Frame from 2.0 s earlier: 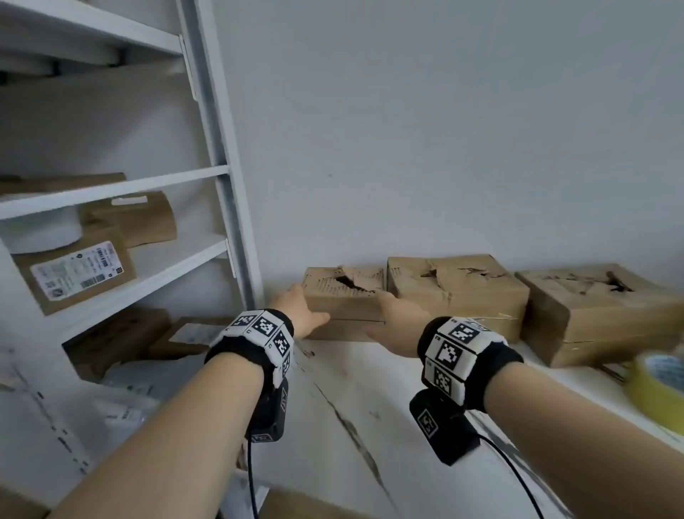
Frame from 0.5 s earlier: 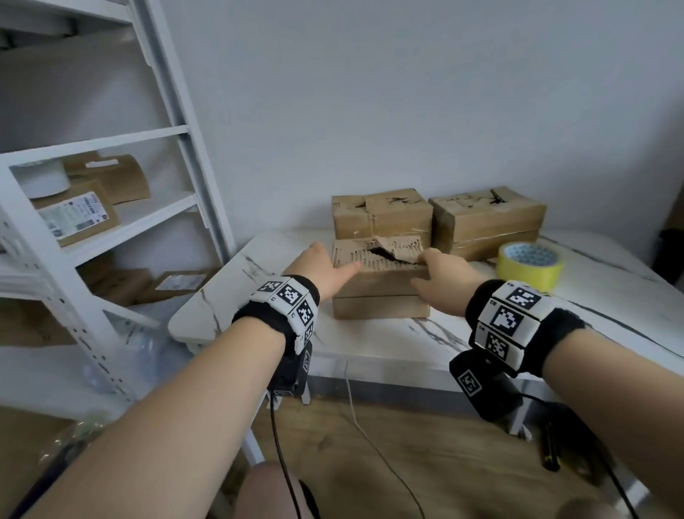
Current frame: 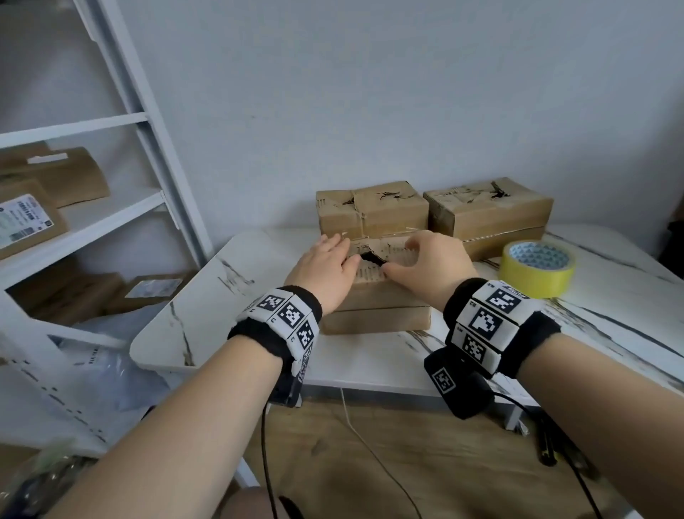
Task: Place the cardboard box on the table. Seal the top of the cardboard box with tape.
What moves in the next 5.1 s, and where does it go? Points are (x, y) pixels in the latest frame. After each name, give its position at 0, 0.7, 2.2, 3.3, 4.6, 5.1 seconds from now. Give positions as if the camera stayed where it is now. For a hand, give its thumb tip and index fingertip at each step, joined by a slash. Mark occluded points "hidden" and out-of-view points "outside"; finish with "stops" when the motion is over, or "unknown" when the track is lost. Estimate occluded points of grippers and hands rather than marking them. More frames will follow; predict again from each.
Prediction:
yellow roll of packing tape: (537, 269) (537, 269) (537, 269) (537, 269) (537, 269) (517, 265)
left hand: (356, 251)/(347, 232) (372, 236)/(364, 253) (358, 244)/(366, 228) (367, 238)/(356, 265) (368, 254)/(366, 238) (416, 239)/(407, 229)
right hand: (382, 260)/(406, 246) (385, 260)/(401, 258) (367, 272)/(388, 251) (376, 263)/(398, 262) (384, 266)/(398, 245) (507, 268)/(513, 280)

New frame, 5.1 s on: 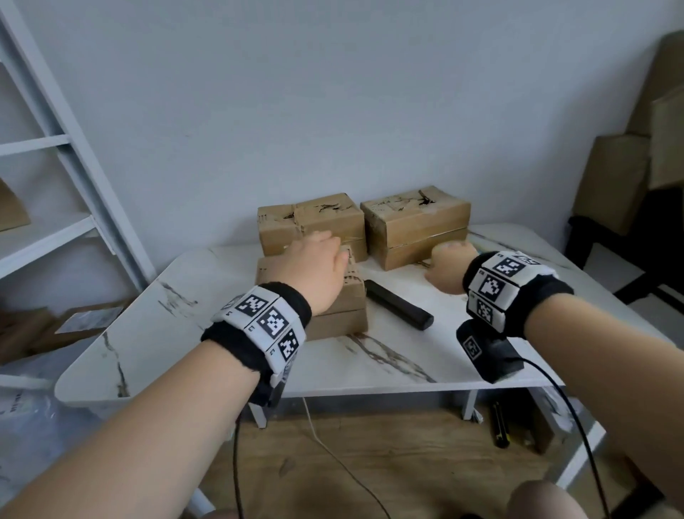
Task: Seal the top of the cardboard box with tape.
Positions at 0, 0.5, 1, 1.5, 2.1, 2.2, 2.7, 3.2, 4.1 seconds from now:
yellow roll of packing tape: (444, 263) (437, 260) (391, 220) (386, 209) (376, 203) (376, 202) (393, 194) (379, 210) (382, 205)
left hand: (344, 247)/(338, 239) (425, 264)/(406, 234) (409, 222)/(367, 191) (363, 181)/(365, 204) (376, 175)/(367, 196) (372, 168)/(368, 200) (392, 175)/(369, 190) (381, 208)/(344, 172) (383, 179)/(361, 177)
right hand: (430, 268)/(437, 278) (439, 261)/(448, 254) (415, 216)/(421, 209) (401, 218)/(396, 209) (399, 217)/(388, 202) (397, 221)/(387, 191) (385, 201)/(412, 164) (385, 216)/(391, 195) (383, 198)/(388, 215)

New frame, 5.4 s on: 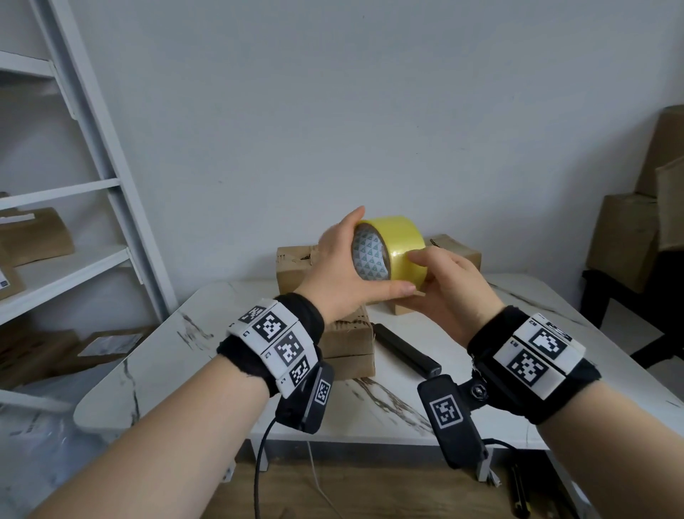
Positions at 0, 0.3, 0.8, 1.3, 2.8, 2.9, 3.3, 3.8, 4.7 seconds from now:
left hand: (409, 287)/(369, 205) (408, 299)/(378, 212) (406, 302)/(365, 215) (400, 303)/(371, 215) (394, 306)/(381, 217) (394, 305)/(380, 218) (394, 304)/(380, 218) (393, 305)/(377, 217) (404, 306)/(384, 223)
right hand: (401, 258)/(394, 262) (402, 251)/(389, 257) (400, 264)/(394, 267) (395, 260)/(393, 265) (406, 251)/(400, 260) (407, 252)/(401, 261) (408, 253)/(403, 261) (403, 255)/(397, 266) (396, 276)/(387, 273)

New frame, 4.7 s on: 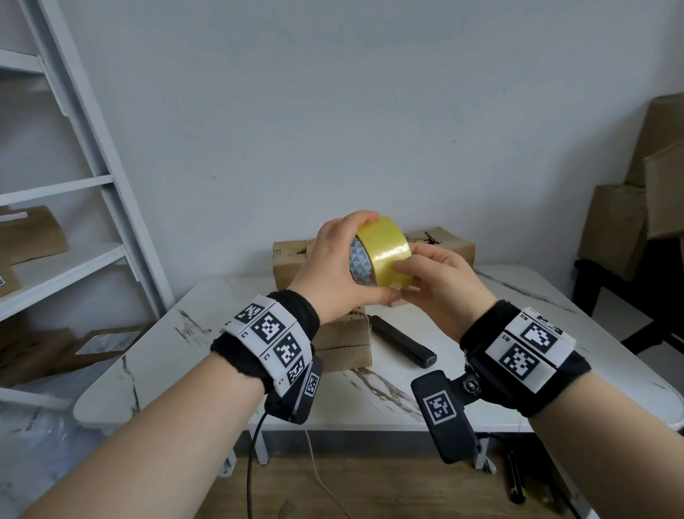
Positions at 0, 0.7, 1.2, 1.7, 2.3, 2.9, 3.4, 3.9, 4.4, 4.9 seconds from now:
right hand: (390, 266)/(381, 263) (392, 275)/(380, 265) (384, 268)/(378, 259) (390, 270)/(378, 260) (385, 278)/(374, 267) (385, 281)/(372, 268) (387, 282)/(375, 270) (386, 274)/(377, 271) (387, 280)/(372, 273) (391, 274)/(384, 276)

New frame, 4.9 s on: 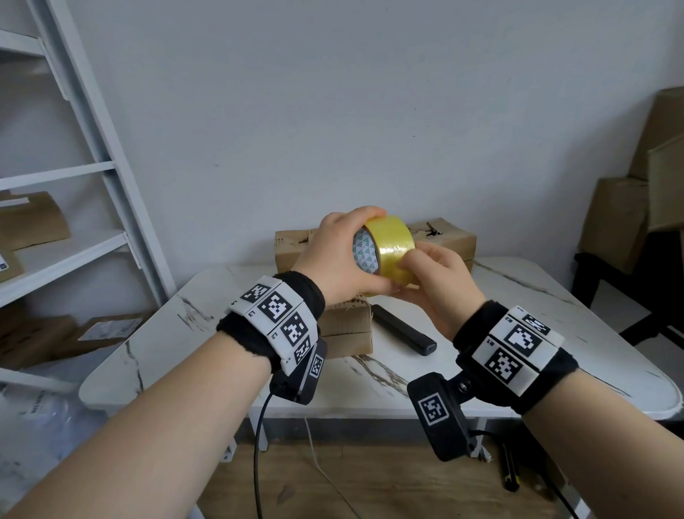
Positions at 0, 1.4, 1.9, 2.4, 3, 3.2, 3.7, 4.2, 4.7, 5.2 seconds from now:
yellow roll of packing tape: (384, 250) (389, 246) (374, 244) (371, 256) (372, 257) (381, 260) (376, 261) (378, 265) (373, 255) (367, 252)
left hand: (402, 286)/(387, 211) (403, 287)/(392, 207) (392, 266)/(361, 212) (396, 262)/(371, 213) (397, 279)/(392, 267) (392, 275)/(387, 274) (384, 252)/(383, 256) (384, 250)/(378, 259) (381, 239)/(374, 247) (379, 238)/(360, 255)
right hand: (394, 262)/(388, 263) (398, 267)/(384, 260) (397, 244)/(393, 229) (409, 259)/(412, 270) (407, 252)/(411, 266) (412, 253)/(414, 262) (396, 252)/(398, 228) (407, 247)/(405, 250) (405, 244)/(404, 255) (403, 236)/(402, 247)

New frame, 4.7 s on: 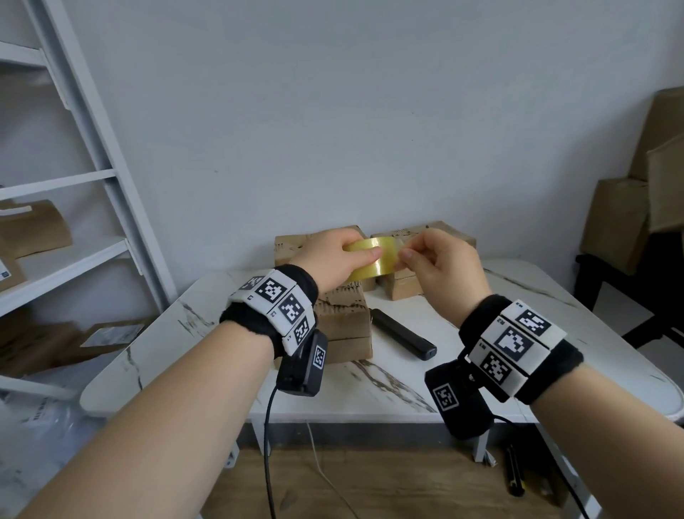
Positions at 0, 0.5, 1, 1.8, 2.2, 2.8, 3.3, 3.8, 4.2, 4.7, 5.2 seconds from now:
yellow roll of packing tape: (371, 260) (365, 257) (369, 312) (348, 275) (361, 266) (360, 256) (354, 255) (348, 251) (384, 277) (377, 266) (400, 282)
left hand: (378, 244)/(372, 252) (377, 243)/(358, 260) (394, 259)/(389, 246) (325, 240)/(319, 217) (314, 237)/(315, 242) (299, 237)/(295, 237) (288, 227)/(286, 232) (270, 209)/(271, 219) (246, 218)/(246, 229) (234, 236)/(236, 247) (247, 254)/(246, 265)
right hand: (403, 249)/(402, 259) (400, 241)/(400, 252) (390, 233)/(388, 239) (346, 255)/(342, 240) (354, 237)/(344, 233) (325, 242)/(357, 244) (340, 223)/(342, 231) (348, 204)/(348, 214) (338, 239)/(359, 251) (362, 208)/(380, 248) (356, 258)/(392, 263)

